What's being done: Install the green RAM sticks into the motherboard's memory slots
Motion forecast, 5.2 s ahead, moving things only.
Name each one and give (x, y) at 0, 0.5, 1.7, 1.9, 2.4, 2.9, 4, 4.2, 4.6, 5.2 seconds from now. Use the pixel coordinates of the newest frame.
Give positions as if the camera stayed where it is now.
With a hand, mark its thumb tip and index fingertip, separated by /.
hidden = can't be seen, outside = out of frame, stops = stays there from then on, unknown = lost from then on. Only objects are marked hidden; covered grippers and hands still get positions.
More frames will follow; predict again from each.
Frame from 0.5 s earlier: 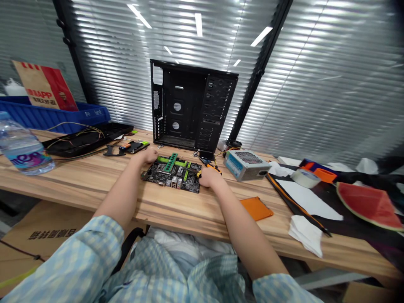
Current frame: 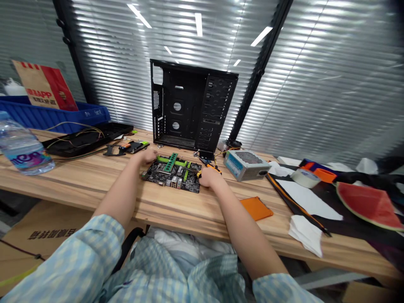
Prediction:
left hand: (160, 156)/(158, 160) (158, 154)/(154, 159) (160, 154)/(155, 157) (161, 157)/(155, 158) (160, 158)/(155, 156) (160, 159)/(156, 155) (160, 159)/(157, 156) (162, 156)/(157, 154) (178, 160)/(165, 156) (177, 161)/(169, 158)

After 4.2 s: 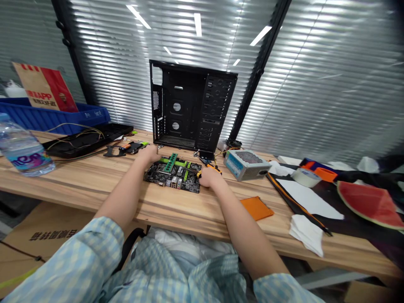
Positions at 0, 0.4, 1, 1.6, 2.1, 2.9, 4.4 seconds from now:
green RAM stick: (171, 163) (172, 160) (174, 157) (181, 144) (182, 141) (187, 141) (194, 146)
pliers with yellow and black handles: (199, 175) (200, 175) (201, 174) (203, 159) stops
left hand: (163, 157)/(157, 154) (178, 160)/(165, 156) (177, 161)/(169, 159) (180, 146)/(183, 148) (186, 148)/(183, 144) (188, 148)/(186, 141) (192, 153)/(191, 142)
right hand: (201, 180)/(202, 176) (201, 180)/(202, 176) (203, 179)/(203, 174) (205, 163)/(205, 159) (204, 161)/(205, 156) (202, 162)/(205, 157) (197, 159)/(197, 158)

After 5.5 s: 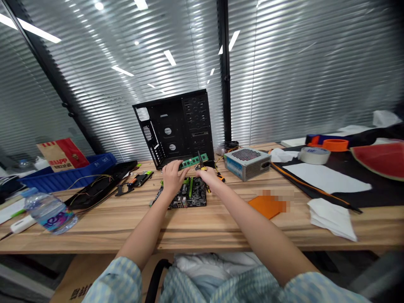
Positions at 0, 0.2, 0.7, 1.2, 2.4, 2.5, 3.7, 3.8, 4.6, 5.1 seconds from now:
right hand: (197, 174)/(198, 173) (196, 175)/(198, 174) (194, 181)/(196, 177) (194, 182)/(195, 178) (192, 182)/(194, 178) (191, 181)/(194, 178) (187, 178)/(194, 178) (188, 177)/(195, 178) (200, 176)/(200, 172) (192, 174)/(198, 172)

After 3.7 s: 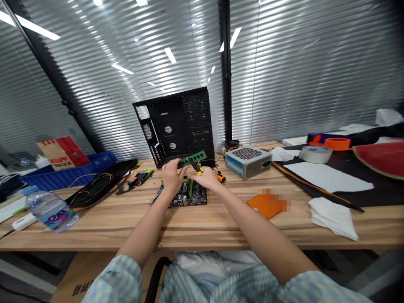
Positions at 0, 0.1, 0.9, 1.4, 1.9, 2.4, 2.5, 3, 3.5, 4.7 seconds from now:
right hand: (188, 176)/(195, 177) (188, 176)/(195, 176) (200, 174)/(201, 170) (193, 172)/(198, 170) (191, 173)/(196, 171) (191, 173)/(195, 174) (192, 172)/(196, 173) (193, 176)/(195, 176) (189, 178)/(191, 177) (191, 174)/(193, 177)

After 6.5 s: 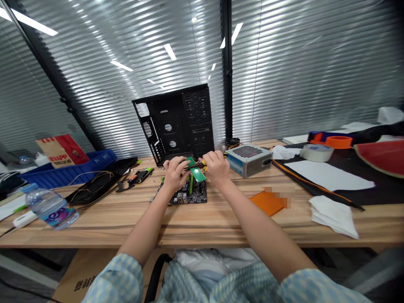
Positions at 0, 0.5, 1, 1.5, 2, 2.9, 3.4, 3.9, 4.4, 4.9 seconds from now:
green RAM stick: (196, 169) (195, 168) (195, 168) (200, 157) (199, 158) (196, 164) stops
left hand: (188, 170)/(190, 162) (195, 183)/(183, 152) (198, 179)/(183, 153) (200, 174)/(183, 154) (193, 172)/(188, 156) (190, 174)/(206, 164) (191, 175)/(204, 163) stops
right hand: (201, 159)/(204, 161) (202, 159)/(204, 161) (200, 162)/(202, 163) (196, 163)/(202, 166) (198, 169)/(204, 169) (200, 175)/(203, 172) (201, 176)/(204, 172) (200, 174)/(203, 171) stops

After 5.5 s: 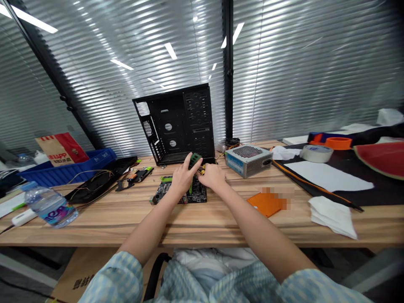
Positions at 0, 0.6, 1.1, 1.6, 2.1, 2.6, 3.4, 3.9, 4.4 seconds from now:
green RAM stick: (193, 162) (184, 160) (183, 161) (184, 160) (186, 160) stops
left hand: (188, 172)/(201, 160) (188, 171)/(190, 154) (189, 170)/(189, 154) (189, 170)/(190, 154) (187, 171)/(183, 150) (186, 171)/(184, 150) (184, 172)/(186, 151) stops

